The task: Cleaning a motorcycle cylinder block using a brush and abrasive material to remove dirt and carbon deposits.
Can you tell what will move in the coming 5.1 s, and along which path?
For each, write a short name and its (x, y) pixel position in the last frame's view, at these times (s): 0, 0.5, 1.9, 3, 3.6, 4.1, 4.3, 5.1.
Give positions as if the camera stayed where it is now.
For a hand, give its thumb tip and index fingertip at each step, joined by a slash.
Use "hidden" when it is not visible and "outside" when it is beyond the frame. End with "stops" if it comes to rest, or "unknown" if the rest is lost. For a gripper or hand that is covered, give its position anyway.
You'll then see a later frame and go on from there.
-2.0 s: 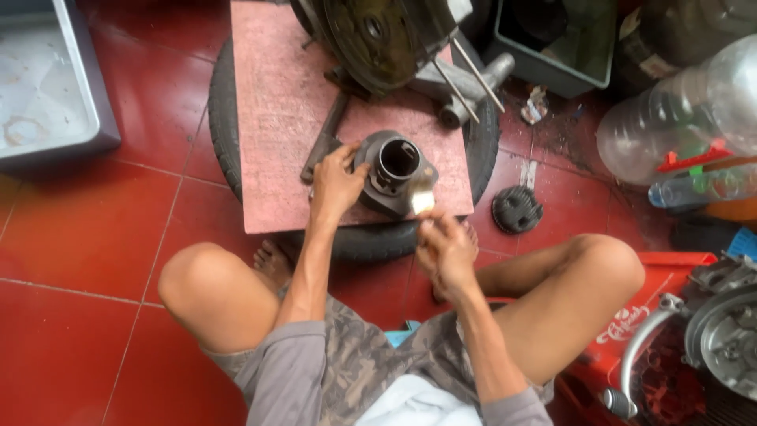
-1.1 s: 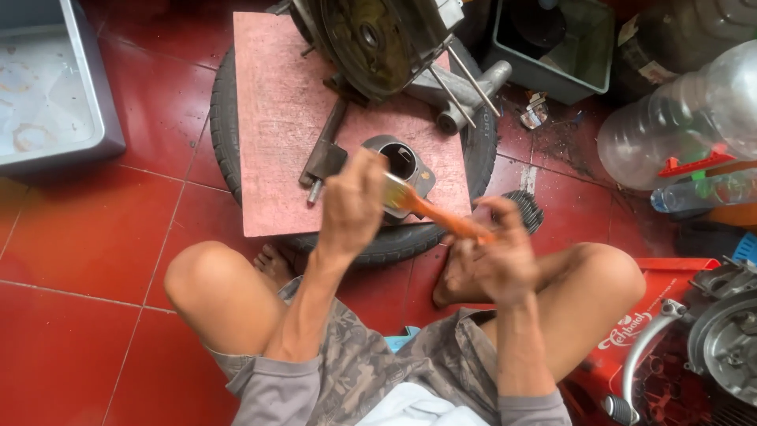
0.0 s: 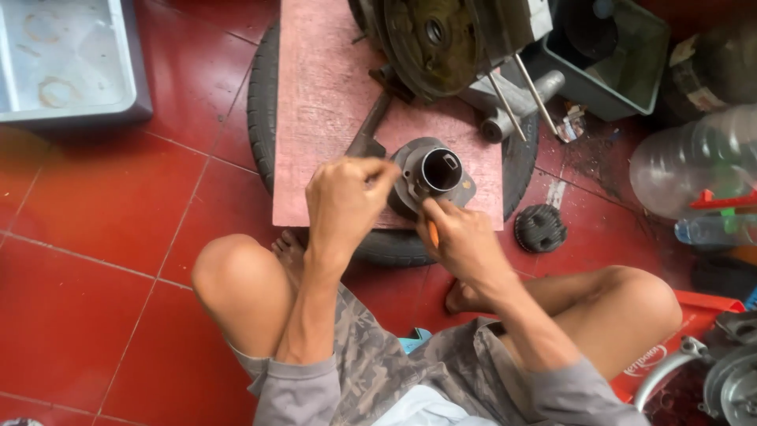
orange-handled paintbrush: (429, 221) (408, 191) (453, 217) (484, 195) (472, 199) (517, 175) (498, 172) (495, 174)
left hand: (393, 168)/(393, 175) (386, 180)/(377, 160) (392, 214)/(380, 186) (415, 188)/(415, 149) (411, 182)/(422, 162) (411, 184)/(421, 157) (413, 184)/(421, 153) (410, 173)/(419, 155)
right hand: (427, 223)/(429, 219) (393, 199)/(401, 191) (455, 224)/(439, 213) (469, 185)/(469, 193) (464, 189)/(461, 194) (510, 156)/(506, 163) (480, 159)/(478, 166) (486, 163)/(484, 168)

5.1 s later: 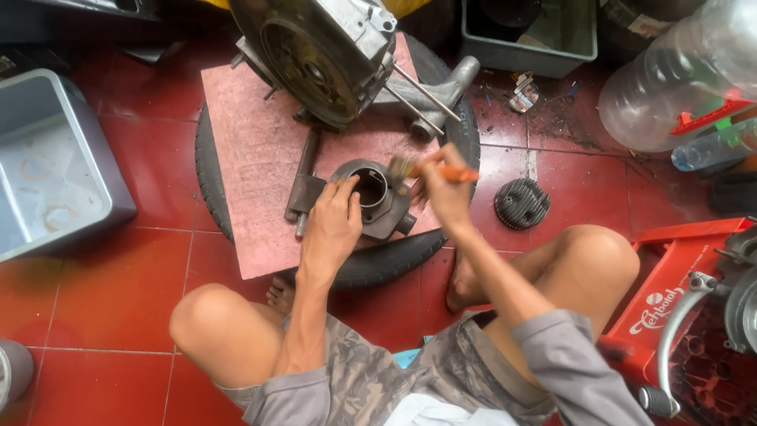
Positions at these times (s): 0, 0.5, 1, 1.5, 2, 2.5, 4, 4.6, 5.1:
orange-handled paintbrush: (433, 172) (382, 265) (429, 211) (426, 243) (429, 243) (414, 253) (464, 209) (436, 223) (411, 236)
dark metal cylinder block: (370, 201) (374, 205) (370, 204) (371, 205) (362, 203) (373, 196) (387, 201) (381, 198) (380, 197)
left hand: (355, 196)/(359, 177) (353, 199)/(353, 165) (355, 200)/(351, 169) (354, 197)/(347, 169) (389, 197)/(375, 200) (395, 194)/(389, 203) (387, 206)/(389, 203) (388, 210)/(388, 199) (396, 201)/(394, 196)
right hand: (421, 165)/(422, 170) (366, 249)/(366, 256) (412, 197)/(415, 205) (409, 246)/(418, 253) (415, 214)/(411, 228) (391, 238)/(395, 244) (468, 193)/(457, 183) (440, 208)/(421, 211) (400, 221)/(388, 214)

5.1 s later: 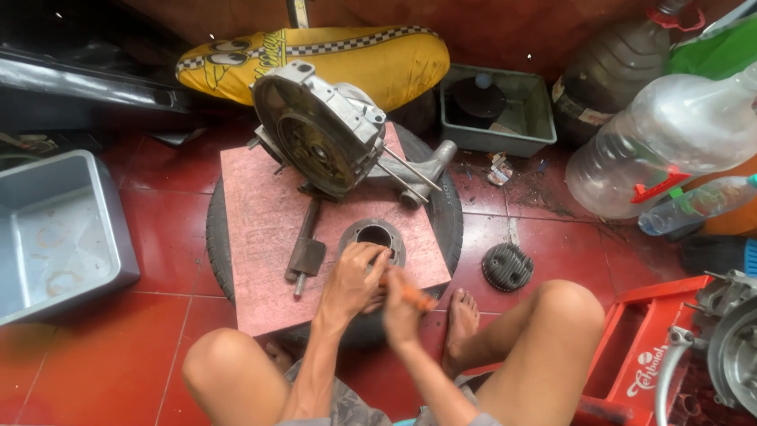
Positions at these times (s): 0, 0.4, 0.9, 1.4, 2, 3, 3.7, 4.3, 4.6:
orange-handled paintbrush: (402, 290) (416, 293) (414, 276) (437, 271) (421, 246) (431, 275) (375, 284) (375, 288) (385, 312)
left hand: (386, 256)/(385, 252) (385, 252)/(383, 251) (388, 255)/(384, 257) (381, 260)/(382, 253) (380, 260)/(383, 251) (360, 235)/(374, 238) (307, 227)/(330, 211) (274, 236)/(284, 222) (290, 232)/(299, 218)
right hand: (392, 276)/(381, 270) (416, 277)/(402, 273) (411, 262)/(400, 270) (433, 256)/(415, 265) (416, 236)/(406, 230) (432, 261)/(423, 253) (371, 270)/(365, 262) (371, 278)/(364, 274) (380, 302)/(372, 301)

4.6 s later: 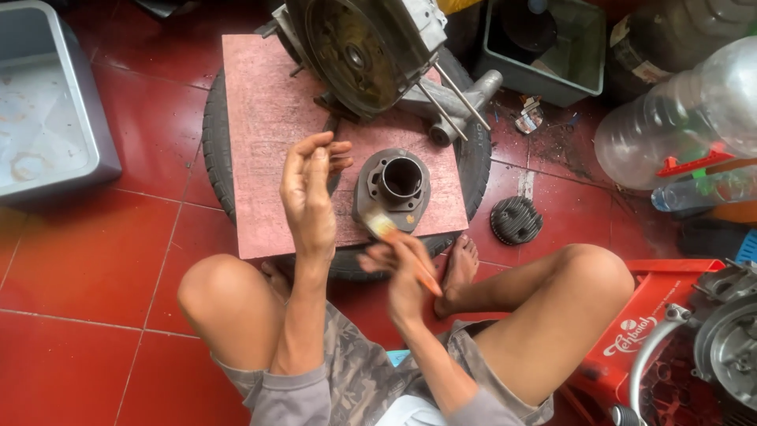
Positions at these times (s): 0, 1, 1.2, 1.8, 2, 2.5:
orange-handled paintbrush: (402, 252) (451, 250) (446, 247) (412, 257) (447, 250) (395, 258)
left hand: (321, 151)/(331, 136) (392, 191)/(393, 179) (391, 192)/(392, 179) (351, 181)/(363, 164) (338, 182)/(344, 160) (334, 182)/(339, 160)
right hand: (399, 241)/(390, 239) (452, 238)/(432, 250) (442, 239)/(430, 248) (406, 258)/(395, 273) (442, 246)/(428, 251) (385, 255)/(378, 259)

